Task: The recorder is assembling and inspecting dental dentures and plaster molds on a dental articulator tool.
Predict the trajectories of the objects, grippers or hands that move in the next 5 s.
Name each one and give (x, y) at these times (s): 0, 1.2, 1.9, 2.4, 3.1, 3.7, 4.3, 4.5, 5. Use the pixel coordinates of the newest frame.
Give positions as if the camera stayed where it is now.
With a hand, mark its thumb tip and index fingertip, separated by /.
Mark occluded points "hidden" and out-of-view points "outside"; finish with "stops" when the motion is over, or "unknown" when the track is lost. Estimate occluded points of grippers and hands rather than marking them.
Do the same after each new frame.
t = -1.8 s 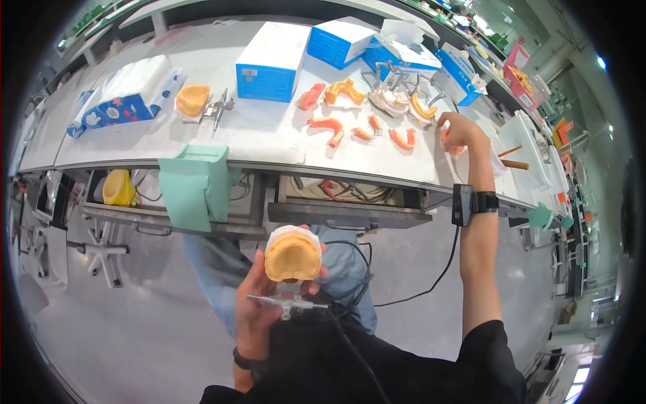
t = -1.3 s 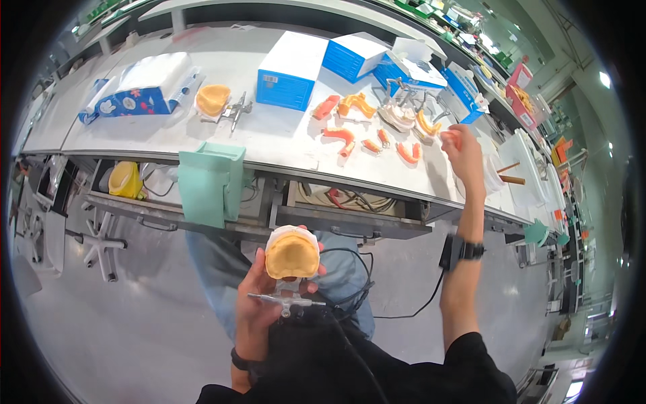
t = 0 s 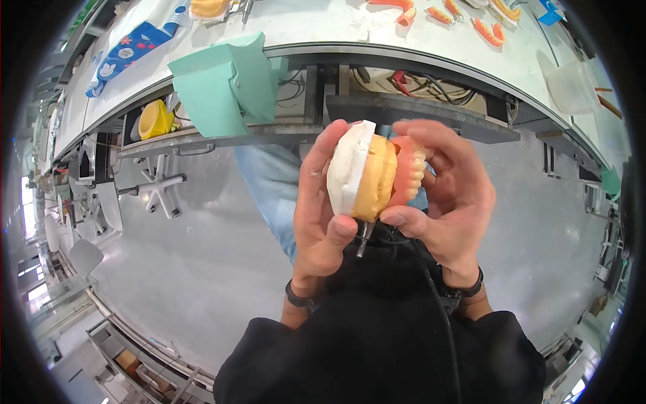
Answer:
yellow upper plaster cast on metal hinge arm: (363, 174) (352, 181) (320, 152) (337, 149) (318, 186) (397, 195) (405, 203) (401, 200) (409, 209)
pink upper denture: (408, 172) (483, 109) (471, 28) stops
pink upper denture: outside outside outside outside (438, 65) (478, 136) (442, 186) (435, 182) (426, 180)
left hand: (347, 227)/(321, 124) (361, 232)/(305, 130) (258, 175)/(316, 120) (275, 164)/(337, 123) (265, 232)/(307, 132) (428, 266)/(353, 138) (440, 258)/(393, 164) (443, 248)/(391, 165) (427, 231)/(389, 175)
right hand: (381, 215)/(413, 135) (495, 125)/(509, 83) (483, 44)/(497, 37) outside (497, 65)/(420, 42) (514, 155)/(483, 135) (441, 233)/(453, 193) (441, 228)/(449, 190) (408, 246)/(434, 179)

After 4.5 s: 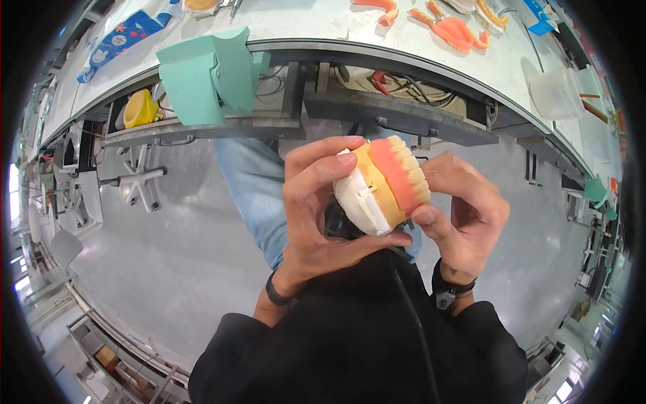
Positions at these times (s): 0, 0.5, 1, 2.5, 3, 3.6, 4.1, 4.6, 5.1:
yellow upper plaster cast on metal hinge arm: (367, 192) (376, 202) (332, 234) outside stops
yellow upper plaster cast with rough white base on hinge arm: (201, 4) (201, 4) (201, 4) (200, 5) (126, 16) (301, 145) (350, 145) (338, 147) (192, 63)
pink upper denture: (401, 174) (394, 173) (337, 213) outside stops
pink U-shaped lower denture: (480, 41) (480, 41) (480, 41) (480, 41) (475, 40) (448, 92) (389, 113) (521, 64) (494, 48)
left hand: (411, 242)/(354, 154) (395, 225)/(353, 164) (257, 207)/(335, 195) (214, 24)/outside (150, 25)/(122, 4) (362, 196)/(259, 80) (398, 188)/(325, 85) (390, 203)/(317, 91) (268, 81)/(153, 47)
right hand: (407, 220)/(416, 182) (375, 239)/(401, 172) (345, 264)/(359, 200) (332, 20)/outside (493, 58)/(494, 47) (484, 114)/(457, 92) (401, 157)/(401, 117) (526, 79)/(518, 73) (491, 56)/(497, 52)

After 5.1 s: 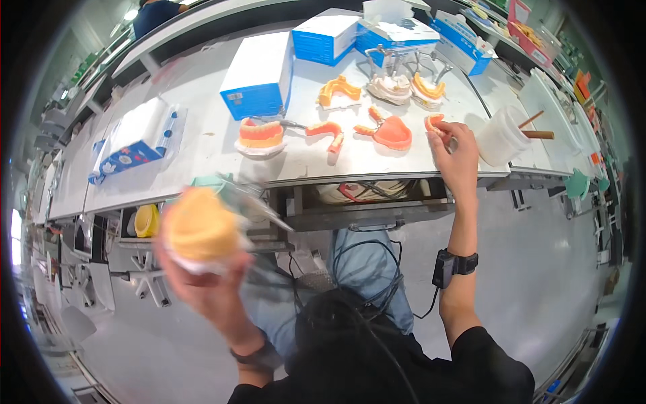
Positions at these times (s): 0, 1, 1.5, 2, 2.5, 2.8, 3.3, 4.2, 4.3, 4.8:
yellow upper plaster cast with rough white base on hinge arm: (202, 232) (192, 160) (191, 137) stops
lower plaster cast on metal articulator frame: (428, 91) (428, 91) (421, 93) (430, 98) (445, 125) (394, 218) (331, 244) (273, 274) (245, 272) (172, 304)
pink U-shaped lower denture: (435, 124) (474, 147) (478, 189) (475, 195) (499, 199) (410, 207) (347, 229) (277, 249) (247, 260) (154, 302)
left hand: (252, 252)/(170, 210) (330, 94)/(319, 50) (430, 113)/(403, 80) (431, 112)/(413, 78) (463, 162)/(432, 92) (426, 255)/(399, 150) (373, 269)/(331, 199) (215, 300)/(263, 217) (273, 335)/(204, 217) (141, 319)/(151, 267)
right hand: (434, 134)/(439, 127) (487, 162)/(472, 153) (493, 202)/(479, 198) (486, 206)/(475, 200) (506, 223)/(498, 209) (423, 235)/(434, 215) (359, 261)/(361, 217) (303, 286)/(299, 244) (279, 295)/(272, 252) (259, 157)/(307, 109)

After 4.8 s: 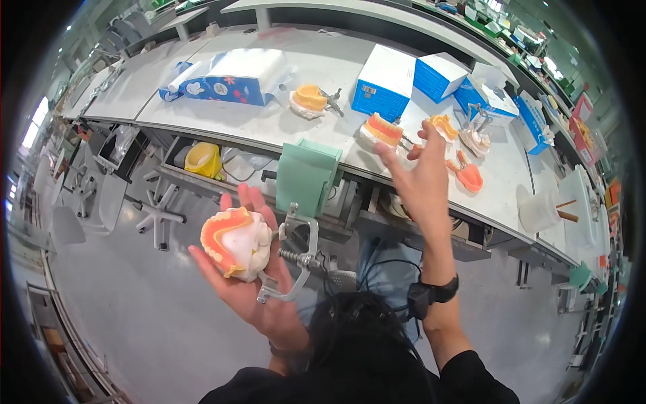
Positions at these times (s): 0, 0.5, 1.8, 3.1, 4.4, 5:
yellow upper plaster cast on metal hinge arm: (380, 137) (403, 138) (430, 247) (425, 235) (433, 231) (407, 229)
lower plaster cast on metal articulator frame: (239, 244) (251, 241) (350, 274) (387, 263) (362, 261) (350, 244)
pink upper denture: (385, 126) (406, 126) (432, 250) (413, 247) (421, 242) (384, 232)
pink U-shaped lower denture: (222, 234) (242, 228) (379, 270) (406, 254) (381, 259) (354, 241)
left hand: (193, 248)/(227, 198) (212, 230)/(248, 189) (371, 340)/(323, 231) (409, 303)/(347, 220) (371, 303)/(333, 231) (309, 234)/(334, 205)
right hand: (381, 148)/(425, 129) (397, 145)/(422, 129) (467, 228)/(425, 221) (451, 226)/(414, 214) (464, 218)/(421, 211) (435, 248)/(413, 204)

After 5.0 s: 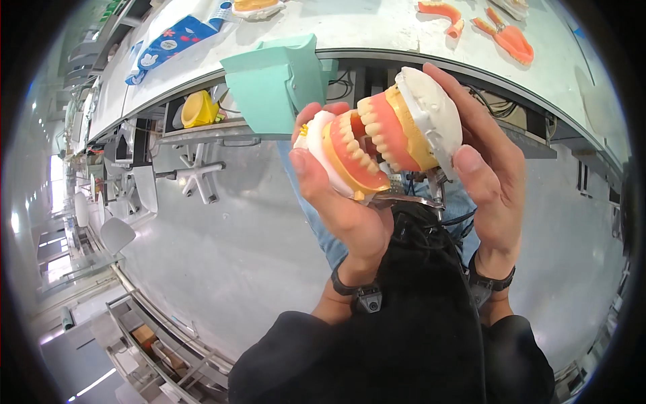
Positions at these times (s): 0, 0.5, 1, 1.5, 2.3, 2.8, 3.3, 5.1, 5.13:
yellow upper plaster cast on metal hinge arm: (424, 121) (425, 113) (465, 86) (458, 88) (455, 85) (510, 91) (528, 183) (565, 143) (568, 135)
lower plaster cast on metal articulator frame: (336, 162) (337, 154) (383, 122) (367, 114) (384, 118) (449, 173) (425, 228) (430, 228) (432, 228)
pink upper denture: (386, 131) (389, 124) (442, 91) (424, 86) (431, 87) (495, 112) (502, 210) (565, 149) (569, 137)
pink U-shaped lower denture: (352, 151) (360, 144) (402, 108) (385, 96) (397, 99) (462, 143) (451, 225) (443, 236) (440, 236)
left hand: (273, 162)/(315, 106) (282, 146)/(319, 102) (406, 152)/(351, 77) (356, 115)/(362, 81) (390, 126)/(366, 87) (488, 211)/(433, 125) (451, 264)/(419, 123) (408, 198)/(440, 199) (405, 196)/(439, 196)
right hand: (480, 156)/(434, 79) (465, 138)/(431, 76) (474, 94)/(453, 75) (531, 97)/(471, 70) (494, 90)/(454, 74) (493, 207)/(498, 66) (441, 282)/(567, 165) (594, 149)/(556, 96) (594, 146)/(562, 94)

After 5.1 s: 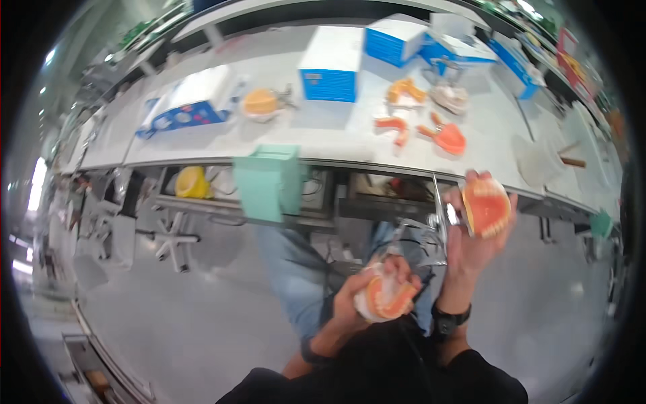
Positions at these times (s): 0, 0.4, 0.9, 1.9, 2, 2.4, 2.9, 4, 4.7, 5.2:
yellow upper plaster cast on metal hinge arm: (486, 206) (524, 150) (506, 149) (504, 140) stops
yellow upper plaster cast with rough white base on hinge arm: (260, 104) (260, 104) (260, 104) (260, 104) (260, 104) (258, 106) (173, 119) (386, 266) (371, 266) (357, 282)
lower plaster cast on metal articulator frame: (385, 294) (350, 218) (343, 137) (358, 134) (358, 134) (358, 134) (358, 134) (358, 134) (358, 134) hidden
pink upper denture: (449, 138) (449, 138) (449, 138) (449, 138) (449, 138) (457, 143) (478, 173) (406, 248) (382, 245) (368, 264)
pink upper denture: (488, 207) (524, 141) (507, 141) (506, 132) stops
pink U-shaped lower denture: (392, 300) (353, 209) (347, 130) (359, 128) (359, 128) (359, 128) (359, 128) (359, 128) (359, 128) hidden
left hand: (361, 269)/(387, 268) (315, 188)/(346, 162) (312, 121)/(321, 113) (240, 124)/(213, 98) (250, 120)/(225, 89) (273, 123)/(262, 95) (195, 128)/(165, 112) (401, 294)/(378, 227) (333, 255)/(346, 224) (311, 231)/(356, 251)
right hand: (517, 205)/(486, 176) (535, 143)/(529, 137) (498, 138)/(517, 141) (500, 153)/(526, 149) (489, 156)/(514, 146) (447, 153)/(467, 133) (467, 186)/(486, 164) (409, 283)/(411, 250) (373, 294)/(390, 236) (369, 303)/(383, 258)

